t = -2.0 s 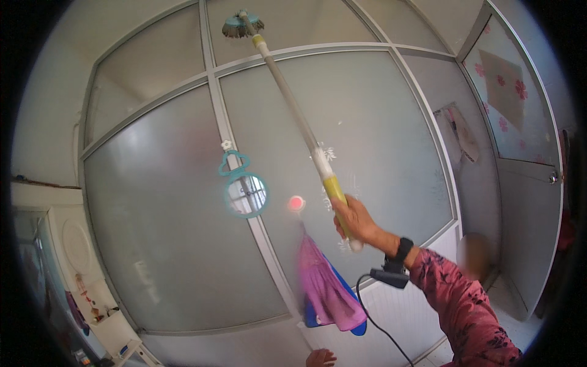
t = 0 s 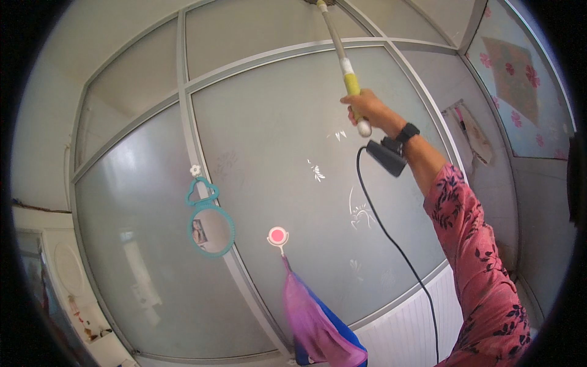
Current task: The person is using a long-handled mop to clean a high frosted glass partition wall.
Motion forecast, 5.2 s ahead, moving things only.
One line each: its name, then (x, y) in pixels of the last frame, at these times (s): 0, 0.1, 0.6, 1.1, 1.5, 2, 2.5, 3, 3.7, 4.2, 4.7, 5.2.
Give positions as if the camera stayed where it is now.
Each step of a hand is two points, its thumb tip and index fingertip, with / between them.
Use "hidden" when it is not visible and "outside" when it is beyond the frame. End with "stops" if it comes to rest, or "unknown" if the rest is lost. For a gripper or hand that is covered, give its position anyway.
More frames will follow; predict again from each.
long-handled mop with turquoise head: (337, 41) (327, 45) (244, 92) (239, 75) (309, 55) (373, 77) (317, 104) (241, 127) (329, 111) (396, 114) (363, 139) (260, 178)
right hand: (347, 103)/(353, 107) (335, 118)/(343, 119) (273, 177)/(284, 184) (269, 148)/(278, 158) (334, 119)/(340, 129) (383, 165)/(391, 163) (335, 215)/(344, 211) (296, 240)/(303, 246) (368, 223)/(370, 230) (402, 216)/(408, 219) (373, 286)/(378, 279) (323, 326)/(328, 317)

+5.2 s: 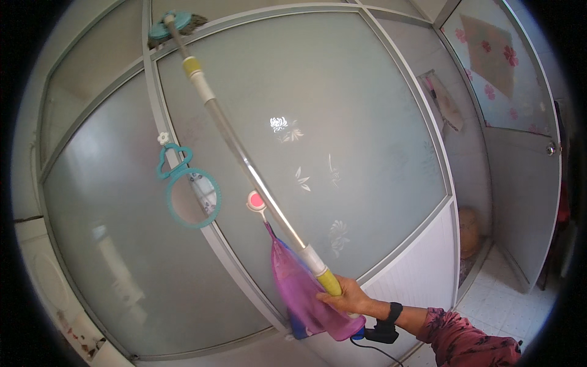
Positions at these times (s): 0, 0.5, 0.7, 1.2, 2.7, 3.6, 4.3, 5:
long-handled mop with turquoise head: (232, 142) (258, 134) (290, 119) (383, 96) (251, 143) (279, 53) (390, 71) (308, 112)
left hand: outside (347, 349)/(349, 348) (351, 349)/(353, 349) (364, 341)/(367, 341) (358, 341)/(365, 337) (338, 349)/(341, 348) (360, 341)/(363, 339) (360, 343)/(365, 340)
right hand: (318, 296)/(321, 285) (345, 291)/(347, 280) (366, 271)/(368, 259) (417, 219)/(423, 217) (344, 324)/(343, 313) (331, 135)/(334, 144) (411, 178)/(415, 180) (364, 309)/(367, 292)

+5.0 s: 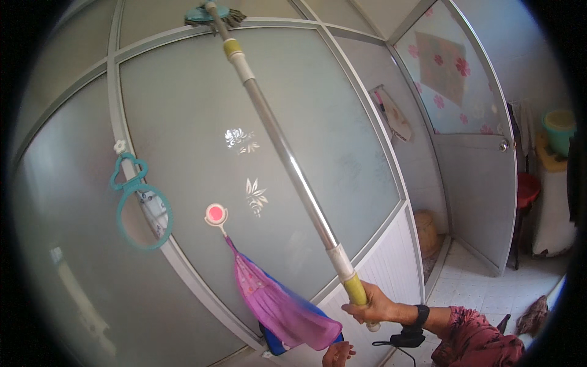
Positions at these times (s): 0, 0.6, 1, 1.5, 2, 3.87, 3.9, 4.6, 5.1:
long-handled mop with turquoise head: (270, 121) (225, 224) (290, 220) (384, 140) (364, 163) (359, 224) (350, 229) (349, 231) (404, 198)
left hand: (344, 346)/(347, 343) (343, 332)/(337, 324) (388, 297)/(385, 296) (424, 227)/(420, 227) (422, 260)/(419, 262) (424, 268)/(424, 274) (418, 270)/(419, 276) (414, 244)/(412, 252) (439, 227)/(434, 230)
right hand: (343, 310)/(342, 294) outside/(356, 360) (391, 349)/(391, 340) (411, 294)/(415, 293) (419, 324)/(420, 321) (433, 336)/(434, 334) (432, 336)/(432, 333) (434, 328)/(435, 324) (442, 326)/(445, 324)

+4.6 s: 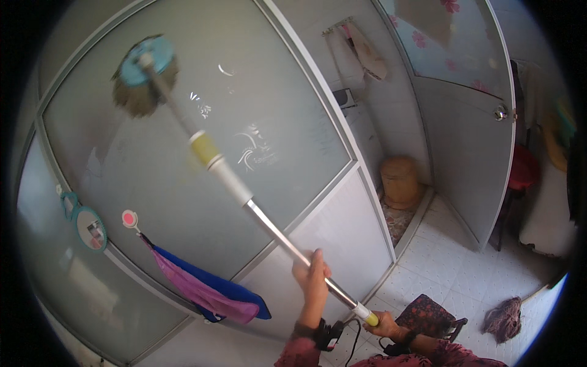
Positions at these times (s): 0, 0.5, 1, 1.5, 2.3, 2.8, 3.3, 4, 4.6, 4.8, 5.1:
long-handled mop with turquoise head: (260, 215) (335, 174) (310, 114) (347, 191) (249, 262) (292, 291) (344, 231) (270, 258) (189, 255) (230, 279) (274, 271)
left hand: (321, 248)/(317, 258) (368, 227)/(362, 228) (363, 210)/(357, 207) (376, 239)/(372, 240) (301, 282)/(302, 286) (333, 291)/(333, 299) (375, 255)/(371, 263) (299, 277)/(300, 286) (229, 267)/(233, 272) (284, 282)/(282, 292) (327, 272)/(323, 282)
right hand: (363, 324)/(368, 319) (371, 326)/(376, 325) (362, 289)/(369, 289) (387, 330)/(393, 330) (386, 315)/(387, 310) (410, 320)/(413, 315) (397, 341)/(402, 339) (382, 330)/(385, 327) (358, 317)/(358, 309) (384, 321)/(386, 315) (399, 324)/(401, 321)

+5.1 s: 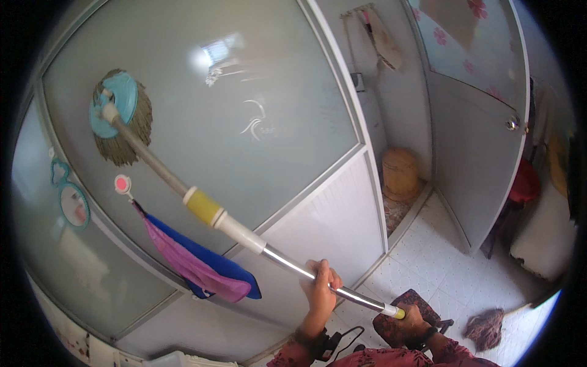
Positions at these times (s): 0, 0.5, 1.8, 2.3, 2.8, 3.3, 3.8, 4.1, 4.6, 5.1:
long-handled mop with turquoise head: (269, 250) (363, 179) (363, 203) (367, 280) (382, 256) (296, 240) (390, 234) (396, 261) (361, 266) (313, 295)
left hand: (327, 257)/(322, 267) (397, 214)/(390, 228) (388, 222)/(388, 230) (393, 278)/(387, 286) (398, 257)/(394, 267) (333, 231)/(326, 237) (413, 242)/(406, 245) (417, 273)/(410, 275) (386, 269)/(380, 274) (353, 292)/(350, 298)
right hand: (390, 316)/(392, 313) (388, 334)/(393, 333) (404, 342)/(409, 338) outside/(425, 364) (415, 360)/(419, 356) (396, 330)/(397, 323) (410, 363)/(415, 359) outside (413, 363)/(417, 358) (422, 352)/(424, 347)

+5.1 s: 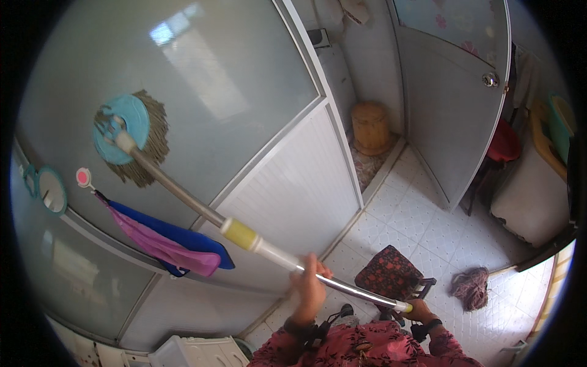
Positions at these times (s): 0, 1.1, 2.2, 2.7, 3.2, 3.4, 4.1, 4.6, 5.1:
long-handled mop with turquoise head: (283, 259) (374, 242) (382, 245) (375, 259) (316, 267) (284, 259) (299, 263) (315, 261) (312, 263)
pink and blue towels: (167, 241) (167, 241) (167, 241) (167, 241) (167, 241) (167, 241) (167, 241) (156, 242) (135, 264)
left hand: (318, 254)/(317, 261) (395, 258)/(392, 262) (405, 247)/(402, 255) (394, 271)/(391, 279) (334, 270)/(334, 281) (298, 259)/(299, 273) (313, 268)/(317, 271) (190, 237)/(164, 249) (149, 283)/(142, 281)
right hand: (404, 313)/(405, 307) (420, 359)/(424, 356) (429, 352)/(435, 349) (435, 360)/(444, 349) (415, 321)/(420, 315) (399, 310)/(403, 302) (378, 301)/(383, 299) (394, 299)/(402, 295) (392, 297)/(396, 294)

